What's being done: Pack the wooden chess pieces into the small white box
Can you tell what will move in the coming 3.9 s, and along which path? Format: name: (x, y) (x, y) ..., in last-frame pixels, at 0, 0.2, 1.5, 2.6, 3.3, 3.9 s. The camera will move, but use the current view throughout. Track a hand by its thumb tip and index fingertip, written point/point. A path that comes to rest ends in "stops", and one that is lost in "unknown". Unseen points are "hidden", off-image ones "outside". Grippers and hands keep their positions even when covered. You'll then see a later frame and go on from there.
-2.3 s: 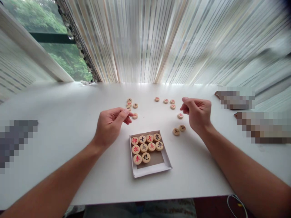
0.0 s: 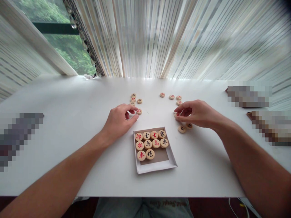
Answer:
round wooden chess piece with red 炮 character: (177, 115) (174, 116) (158, 130) (157, 125) (159, 129) (162, 128)
left hand: (137, 115)/(139, 112) (138, 115)/(139, 112) (159, 131)/(157, 136) (164, 138)/(160, 122) (163, 139)/(164, 129) (162, 135)/(165, 127)
right hand: (176, 118)/(175, 116) (172, 119)/(172, 117) (156, 143)/(155, 125) (156, 135)/(151, 117) (156, 134)/(161, 135) (155, 142)/(156, 134)

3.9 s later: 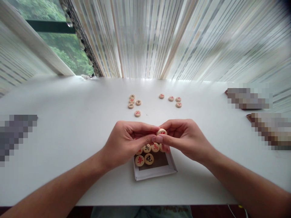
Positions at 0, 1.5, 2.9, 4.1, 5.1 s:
round wooden chess piece with red 炮 character: (162, 133) (160, 129) (157, 126) hidden (159, 133)
left hand: (161, 139)/(165, 130) (157, 135)/(163, 129) (159, 138)/(157, 122) (162, 142)/(166, 131) (161, 141)/(166, 128)
right hand: (155, 147)/(156, 138) (162, 129)/(155, 130) (157, 140)/(156, 123) (157, 141)/(162, 141) (157, 140)/(158, 138)

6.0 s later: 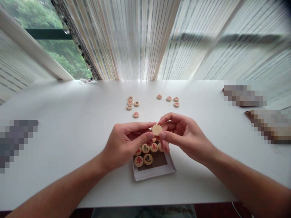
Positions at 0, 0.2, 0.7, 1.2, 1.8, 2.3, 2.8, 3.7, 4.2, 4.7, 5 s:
round wooden chess piece with red 炮 character: (157, 130) (157, 130) (156, 130) (156, 131) (154, 132) (155, 135) (158, 152) (157, 159) stops
left hand: (156, 136)/(160, 125) (156, 135)/(159, 123) (154, 136)/(157, 128) (154, 138)/(157, 126) (151, 133)/(155, 132) (153, 134)/(154, 127) (145, 125)/(148, 123) (147, 128)/(150, 125) (145, 127)/(148, 124) (124, 108)/(126, 109) (115, 104)/(117, 104)
right hand: (156, 142)/(159, 128) (156, 137)/(159, 127) (155, 135)/(159, 133) (152, 143)/(156, 134) (152, 145)/(151, 131) (153, 141)/(153, 134) (158, 156)/(161, 156) (160, 160)/(168, 166) (159, 162)/(167, 166) (161, 130)/(176, 139) (164, 118)/(173, 127)

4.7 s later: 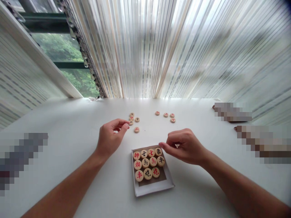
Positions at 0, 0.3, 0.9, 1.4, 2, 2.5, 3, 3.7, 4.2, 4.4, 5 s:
round wooden chess piece with red 炮 character: (131, 118) (131, 118) hidden hidden (149, 142) (153, 146) (154, 145) (153, 144) (155, 146) (157, 147) (155, 144)
left hand: (128, 124)/(129, 124) (120, 120)/(121, 119) (128, 123)/(129, 116) (121, 127)/(126, 124) (152, 144)/(153, 138) (156, 146)/(158, 142) (158, 148)/(159, 143) (158, 149)/(157, 135) (159, 153)/(159, 140) (158, 154)/(162, 145) (159, 155)/(159, 139)
right hand: (160, 144)/(174, 152) (162, 132)/(171, 141) (161, 136)/(166, 142) (161, 136)/(166, 142) (155, 143)/(156, 145) (152, 150)/(155, 152) (153, 153)/(153, 150) (154, 155)/(152, 141) (153, 159)/(155, 148) (153, 161)/(157, 152) (155, 151)/(150, 145)

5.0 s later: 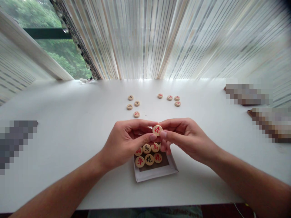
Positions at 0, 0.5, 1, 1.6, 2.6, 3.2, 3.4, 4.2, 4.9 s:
left hand: (162, 142)/(162, 124) (164, 140)/(166, 127) (163, 144)/(167, 131) (161, 145)/(165, 130) (159, 138)/(159, 125) (159, 136)/(159, 125) (161, 141)/(159, 124) (161, 139)/(158, 122) (160, 138)/(159, 127)
right hand: (157, 138)/(151, 131) (154, 149)/(157, 138) (153, 141)/(160, 142) (156, 145)/(160, 144) (157, 141)/(153, 129) (154, 141)/(154, 128) (155, 139)/(155, 127) (157, 138)/(153, 121) (157, 133)/(152, 130)

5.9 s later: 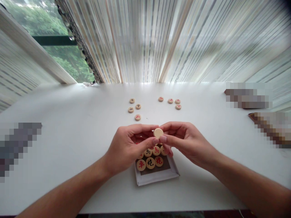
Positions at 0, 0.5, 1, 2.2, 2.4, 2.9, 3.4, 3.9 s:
right hand: (157, 145)/(155, 135) (156, 145)/(157, 133) (157, 140)/(160, 141) (157, 148)/(155, 135) (155, 149)/(157, 137) (156, 138)/(157, 141) (156, 150)/(154, 136) (156, 144)/(156, 132)

